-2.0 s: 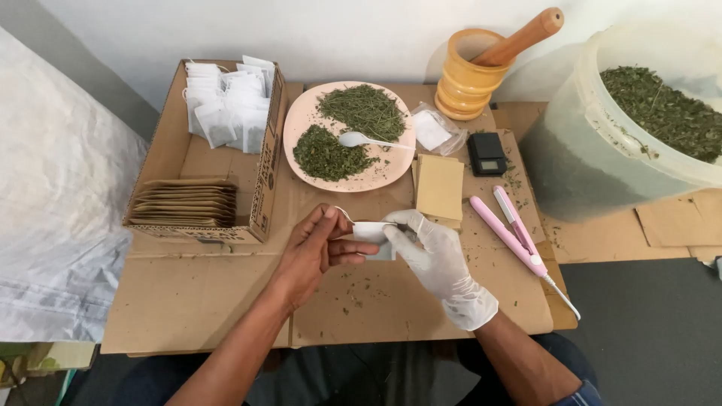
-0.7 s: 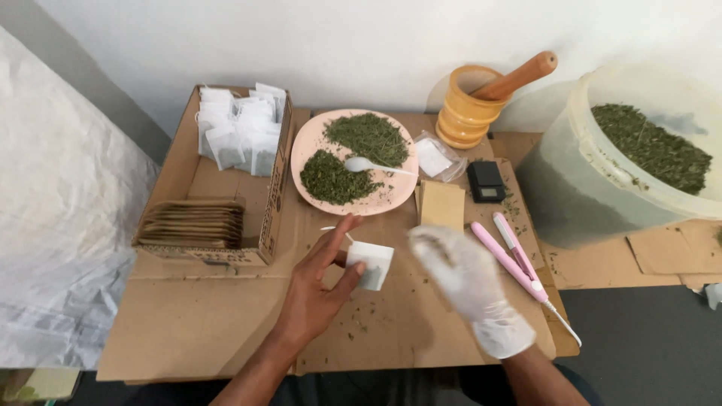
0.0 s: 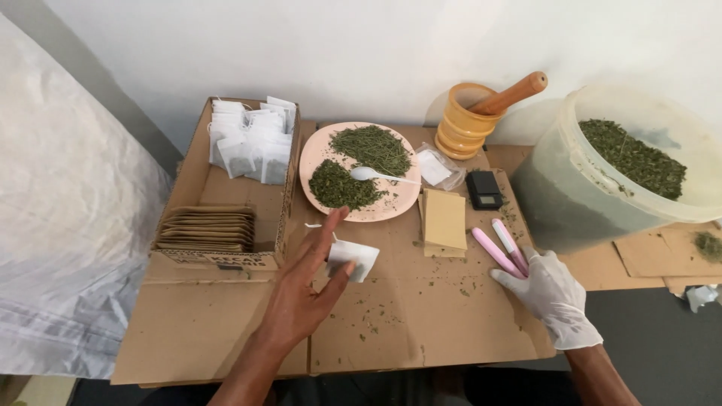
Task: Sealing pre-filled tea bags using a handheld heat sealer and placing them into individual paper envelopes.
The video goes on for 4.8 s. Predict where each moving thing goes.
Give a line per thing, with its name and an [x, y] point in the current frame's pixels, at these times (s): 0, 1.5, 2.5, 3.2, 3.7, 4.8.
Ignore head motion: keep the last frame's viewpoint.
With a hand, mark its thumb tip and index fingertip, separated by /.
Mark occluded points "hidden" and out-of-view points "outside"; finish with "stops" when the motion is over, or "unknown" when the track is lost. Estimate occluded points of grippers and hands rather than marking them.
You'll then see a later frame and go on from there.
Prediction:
white tea bag: [353, 259] [362, 265] [384, 286] [386, 287] [385, 287] [382, 293]
pink handheld heat sealer: [511, 258] [410, 274] [406, 277] stops
left hand: [350, 265]/[332, 207] [367, 270]/[356, 215] [379, 285]/[371, 228] [381, 287]/[367, 226] [379, 287]/[366, 225] [374, 288]/[373, 238]
right hand: [493, 270]/[523, 274] [413, 287]/[407, 260] [403, 286]/[396, 267] [401, 285]/[395, 265] [402, 286]/[394, 270] [406, 290]/[401, 262]

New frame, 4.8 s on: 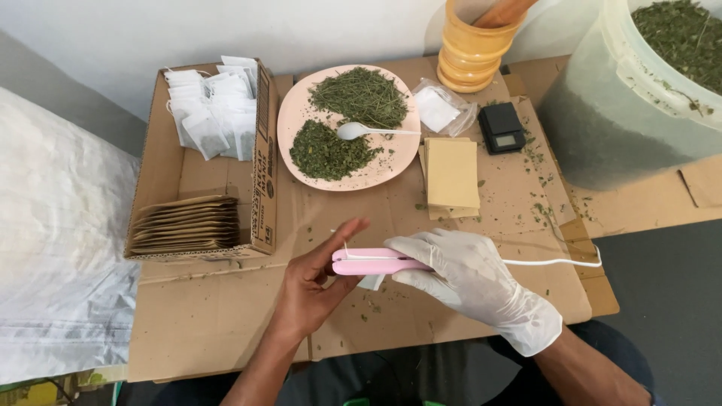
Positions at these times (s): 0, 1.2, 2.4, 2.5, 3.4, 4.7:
left hand: [362, 273]/[353, 219] [357, 274]/[357, 252] [363, 269]/[364, 251] [362, 270]/[363, 250] stops
right hand: [397, 274]/[390, 241] [392, 272]/[384, 247] [385, 268]/[381, 250] stops

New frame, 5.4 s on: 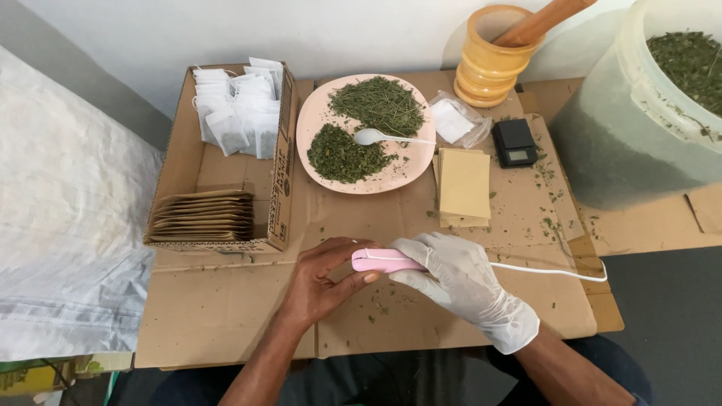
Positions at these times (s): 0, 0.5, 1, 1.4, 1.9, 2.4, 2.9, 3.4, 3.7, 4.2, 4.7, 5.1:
pink handheld heat sealer: [400, 261] [401, 261] [403, 257] [399, 253] [398, 257] [399, 257] [402, 246] [401, 245] [398, 241] stops
left hand: [375, 271]/[377, 247] [379, 274]/[376, 234] [377, 270]/[367, 216] [376, 264]/[354, 198] [380, 272]/[358, 199] [379, 270]/[370, 234] [380, 271]/[360, 227] [374, 248]/[380, 246] [380, 253]/[382, 259] [389, 257]/[383, 267] [392, 261]/[384, 262] [393, 264]/[394, 258]
right hand: [394, 271]/[395, 249] [396, 272]/[397, 249] [398, 267]/[399, 245] [397, 263]/[400, 243] [396, 266]/[397, 246] [396, 265]/[396, 244] [403, 255]/[402, 234] [401, 253]/[396, 239] [400, 243]/[391, 242] stops

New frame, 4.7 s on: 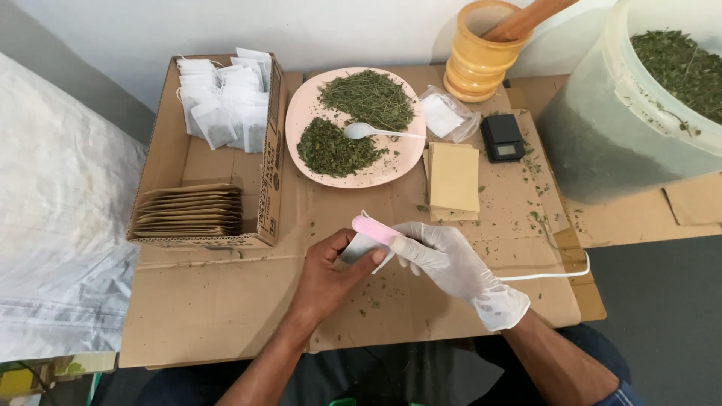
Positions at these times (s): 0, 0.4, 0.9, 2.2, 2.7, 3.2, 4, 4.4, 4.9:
white tea bag: [365, 249] [364, 249] [361, 254] [367, 258] [361, 245] [336, 229] [307, 220] stops
pink handheld heat sealer: [386, 235] [384, 236] [382, 241] [384, 240] [391, 240] [495, 207] [522, 205] [533, 207] [509, 220]
left hand: [383, 254]/[375, 256] [384, 257]/[384, 251] [382, 262]/[384, 258] [379, 253]/[384, 238] [371, 248]/[373, 246] [342, 230]/[344, 231] [312, 224]/[311, 211] stops
right hand: [391, 237]/[381, 241] [390, 237]/[383, 241] [379, 244]/[377, 236] [384, 248]/[384, 235] [389, 247]/[390, 225] [494, 212]/[513, 185] [503, 211]/[528, 188] [497, 195]/[535, 210] [446, 219]/[451, 193]

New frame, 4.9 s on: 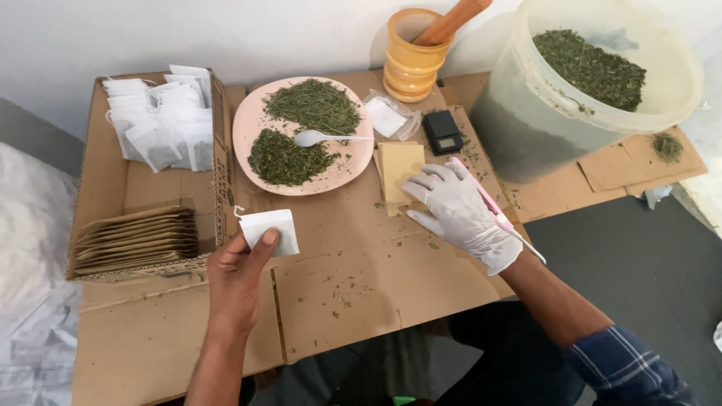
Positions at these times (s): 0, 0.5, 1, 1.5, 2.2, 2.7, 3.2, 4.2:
white tea bag: [270, 232] [268, 231] [267, 231] [264, 232] [290, 262] [305, 271] [308, 260] [346, 201]
brown paper envelope: [403, 170] [401, 170] [406, 177] [409, 172] [327, 278] [304, 306] [294, 301] [286, 251]
left hand: [274, 235]/[273, 222] [273, 232]/[272, 222] [270, 232]/[273, 225] [265, 236]/[271, 221] [291, 265]/[302, 254] [309, 273]/[317, 268] [306, 263]/[313, 258] [276, 249]/[282, 236]
right hand: [404, 213]/[406, 189] [408, 201]/[411, 193] [410, 207]/[410, 200] [433, 177]/[435, 169] [357, 256]/[348, 249] [361, 251]/[332, 262] [310, 270]/[279, 220] [344, 191]/[340, 164]

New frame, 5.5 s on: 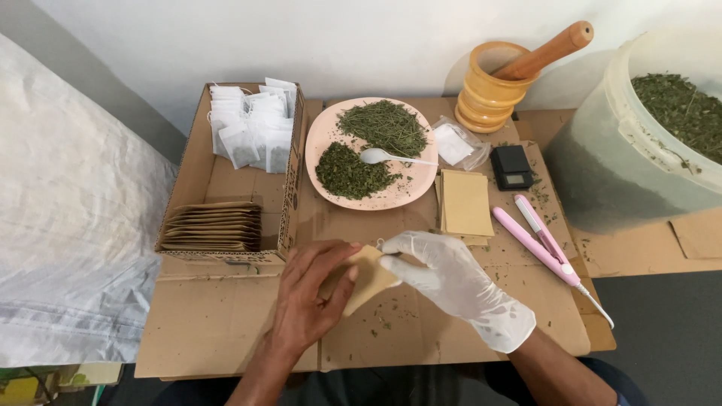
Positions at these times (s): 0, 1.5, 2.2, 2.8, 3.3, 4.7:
white tea bag: [396, 276] [409, 284] hidden hidden hidden hidden
brown paper envelope: [365, 280] [379, 281] [384, 276] [386, 293] [385, 291] [376, 284]
left hand: [353, 273]/[355, 247] [388, 300]/[384, 255] [393, 301]/[380, 240] [403, 317]/[394, 266] [400, 327]/[392, 261] [400, 317]/[379, 255]
right hand: [382, 261]/[382, 254] [390, 259]/[391, 274] [405, 275]/[407, 282] [411, 280]/[396, 289] [410, 284]/[406, 286] [394, 279]/[380, 256]

